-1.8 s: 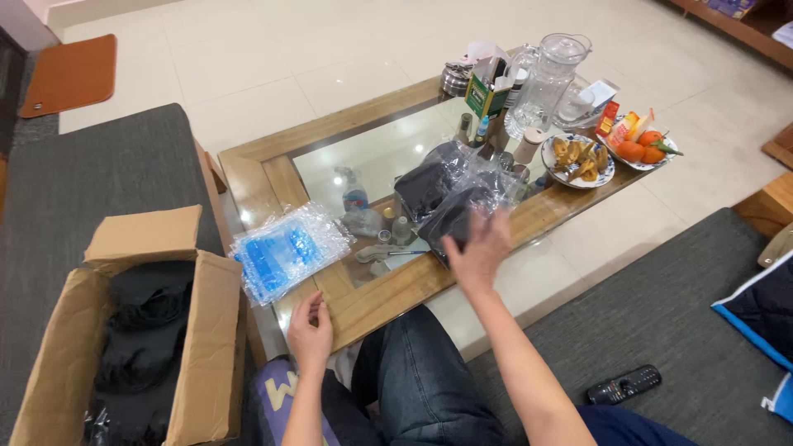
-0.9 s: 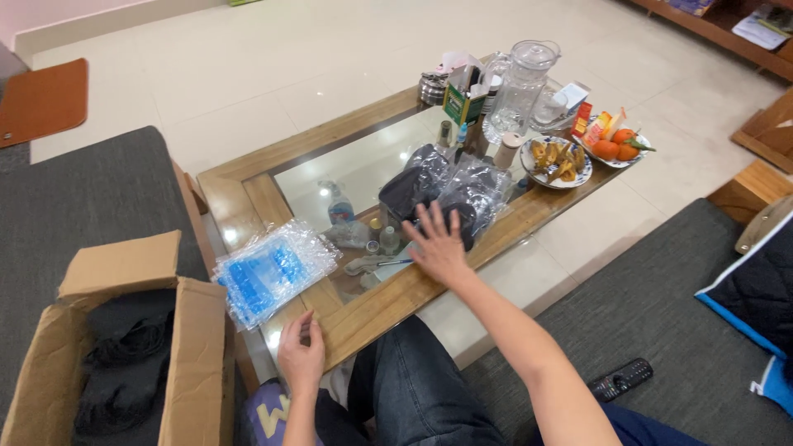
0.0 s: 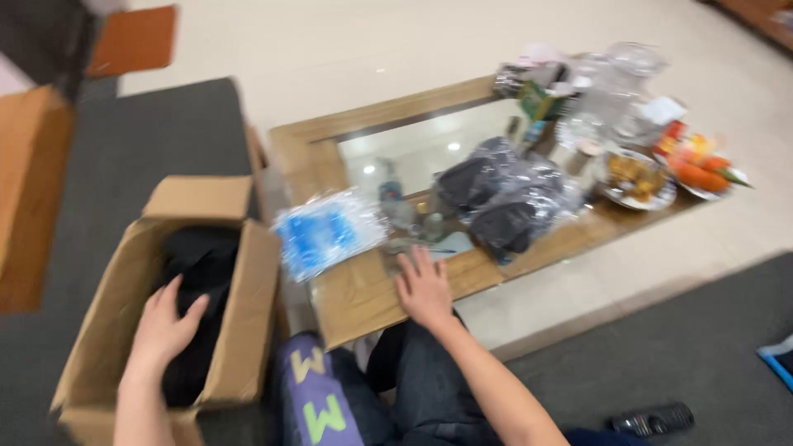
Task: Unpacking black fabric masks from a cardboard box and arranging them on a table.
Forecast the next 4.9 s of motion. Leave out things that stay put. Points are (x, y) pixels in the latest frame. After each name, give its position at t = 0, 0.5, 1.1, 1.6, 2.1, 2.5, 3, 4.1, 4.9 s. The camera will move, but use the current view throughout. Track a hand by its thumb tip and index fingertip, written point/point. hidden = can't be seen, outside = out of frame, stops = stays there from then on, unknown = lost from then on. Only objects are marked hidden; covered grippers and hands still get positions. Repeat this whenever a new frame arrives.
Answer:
stack of black fabric masks: (202, 254) (202, 254) (206, 243) (226, 231) (387, 295) (387, 289) (382, 282) (360, 305) (341, 301)
left hand: (203, 301)/(179, 277) (176, 255)/(155, 259) (202, 238)/(165, 233) (217, 239)/(200, 227) (375, 302)/(375, 282) (378, 306)/(374, 269) (375, 313)/(346, 283) (374, 315)/(372, 310) (362, 309)/(352, 301)
right hand: (396, 278)/(400, 254) (402, 276)/(403, 254) (401, 276)/(403, 256) (402, 277)/(403, 255) (391, 298)/(392, 275) (391, 301)/(393, 276) (392, 291)/(397, 275) (390, 311)/(396, 285) (406, 283)/(413, 277)

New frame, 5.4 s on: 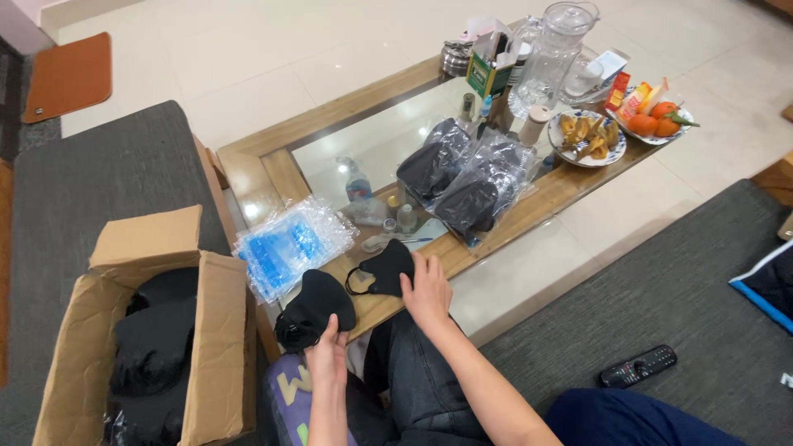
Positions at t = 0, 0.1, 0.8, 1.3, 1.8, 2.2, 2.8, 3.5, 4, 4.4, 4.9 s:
stack of black fabric masks: (315, 310) (313, 311) (315, 312) (327, 330) (338, 332) (332, 334) (337, 333) stops
left hand: (334, 319)/(315, 311) (336, 319)/(318, 311) (335, 319)/(311, 309) (347, 337)/(338, 326) (362, 338)/(363, 336) (355, 339)/(351, 335) (358, 340)/(360, 340) (359, 341)/(370, 348) (359, 342)/(361, 342) (360, 339)/(355, 341) (362, 343)/(352, 338)
right hand: (403, 274)/(414, 253) (391, 281)/(400, 250) (385, 293)/(381, 267) (368, 313)/(375, 273) (369, 334)/(374, 293) (368, 341)/(369, 309) (371, 338)/(373, 312) (376, 342)/(374, 315) (375, 341)/(383, 326) (375, 334)/(371, 316) (372, 338)/(371, 332)

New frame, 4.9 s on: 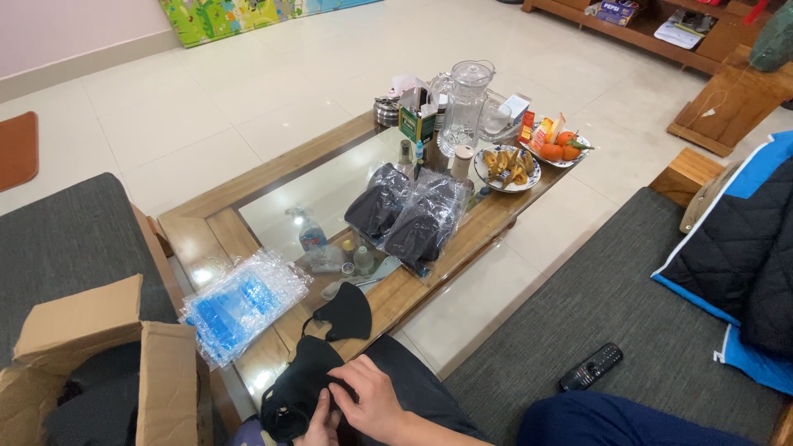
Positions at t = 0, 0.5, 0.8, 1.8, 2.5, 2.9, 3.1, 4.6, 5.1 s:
stack of black fabric masks: (300, 389) (295, 405) (293, 401) (302, 388) (298, 388) (296, 390) (296, 391) (291, 387) (308, 389)
black fabric mask: hidden (313, 374) (340, 319) (343, 315) (343, 315) (343, 315) (343, 315) hidden hidden
black fabric mask: hidden hidden hidden hidden hidden hidden (304, 375) (338, 316) (337, 320)
left hand: (326, 392)/(316, 389) (322, 399)/(307, 391) (315, 405)/(291, 398) (330, 393)/(313, 383) (326, 392)/(314, 387) (330, 394)/(312, 382) (330, 396)/(320, 386) (315, 395)/(293, 384) (335, 398)/(319, 384)
right hand: (333, 383)/(331, 377) (336, 358)/(330, 356) (357, 317)/(362, 314) (338, 374)/(332, 350) (330, 387)/(327, 382) (333, 381)/(329, 376) (333, 386)/(326, 383) (356, 316)/(357, 306) (331, 390)/(331, 370)

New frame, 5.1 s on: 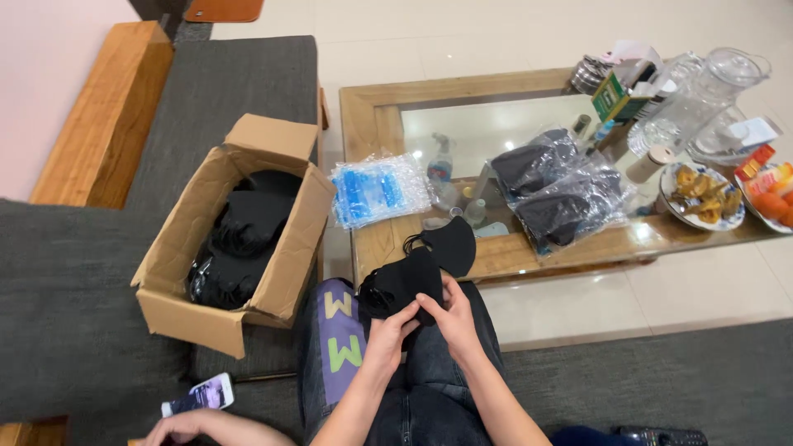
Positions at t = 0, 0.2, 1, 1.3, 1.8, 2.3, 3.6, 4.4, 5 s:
stack of black fabric masks: (400, 284) (407, 281) (398, 286) (395, 285) (389, 287) (385, 291) (401, 295) (404, 304) (386, 301)
black fabric mask: hidden hidden hidden hidden (394, 292) (450, 246) (456, 246) stops
left hand: (417, 304)/(407, 286) (407, 295)/(397, 290) (418, 302)/(412, 293) (416, 299)/(406, 290) (415, 305)/(398, 291) (406, 304)/(392, 292) (418, 311)/(411, 295) (424, 318)/(415, 306) (407, 310)/(396, 296)
right hand: (420, 296)/(425, 281) (422, 294)/(434, 278) (421, 296)/(436, 260) (425, 297)/(429, 267) (424, 292)/(425, 286) (465, 254)/(468, 255) (456, 281)/(449, 273) (438, 295)/(438, 291) (445, 284)/(449, 277)

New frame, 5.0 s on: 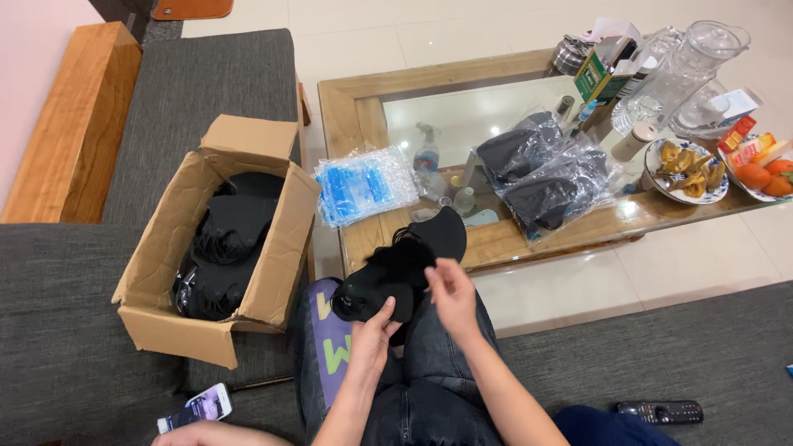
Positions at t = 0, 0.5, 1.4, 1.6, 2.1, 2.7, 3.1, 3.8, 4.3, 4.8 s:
stack of black fabric masks: (370, 292) (372, 289) (374, 286) (377, 286) (391, 295) (371, 291) (374, 283) (367, 293) (369, 292) (377, 290)
black fabric mask: (404, 263) (436, 236) (435, 235) (438, 235) (438, 235) (438, 235) (438, 235) hidden hidden hidden
black fabric mask: hidden hidden hidden hidden hidden hidden (380, 300) (434, 237) stops
left hand: (392, 301)/(381, 287) (390, 303)/(374, 289) (391, 300)/(380, 286) (393, 301)/(384, 287) (408, 310)/(399, 300) (392, 301)/(378, 288) (395, 305)/(383, 291) (385, 304)/(367, 290) (388, 305)/(371, 289) (392, 303)/(376, 287)
right hand: (428, 272)/(432, 264) (454, 249)/(458, 246) (455, 250)/(458, 240) (453, 258)/(448, 250) (428, 270)/(423, 253) (403, 292)/(403, 283) (410, 291)/(402, 288) (455, 247)/(458, 238) (452, 249)/(460, 233) (438, 263)/(432, 258)

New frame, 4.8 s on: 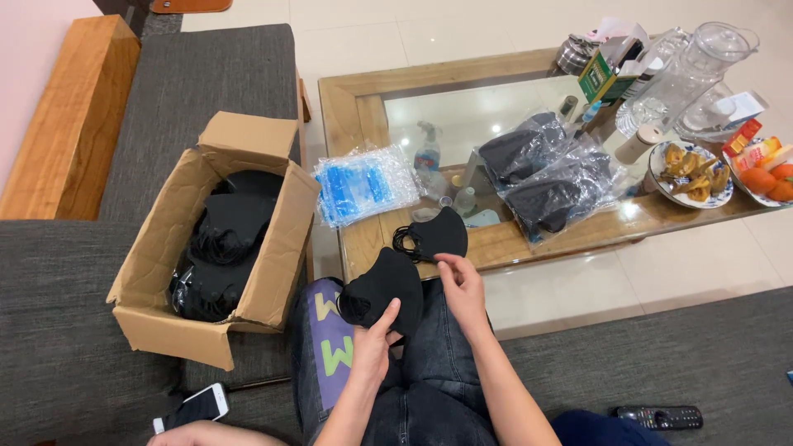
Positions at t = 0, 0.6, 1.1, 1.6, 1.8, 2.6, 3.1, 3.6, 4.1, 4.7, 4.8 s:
stack of black fabric masks: (380, 290) (397, 302) (383, 298) (374, 288) (364, 278) (362, 278) (375, 257) (381, 262) stops
black fabric mask: hidden hidden hidden (405, 270) (437, 238) (447, 233) (446, 234) (454, 239) stops
left hand: (395, 303)/(379, 287) (415, 316)/(402, 302) (404, 309)/(391, 295) (394, 297)/(381, 284) (380, 286)/(363, 276) (378, 289)/(360, 277) (392, 260)/(375, 260) (400, 267)/(380, 266) (400, 270)/(386, 270) (400, 277)/(385, 268) (401, 277)/(384, 267)
right hand: (442, 264)/(435, 258) (428, 278)/(424, 264) (415, 291)/(417, 285) (428, 279)/(427, 273) (453, 257)/(455, 256) (441, 261)/(446, 239) (442, 261)/(446, 241) (419, 255)/(420, 232) (398, 253)/(401, 247) (412, 274)/(411, 268) (417, 270)/(415, 265)

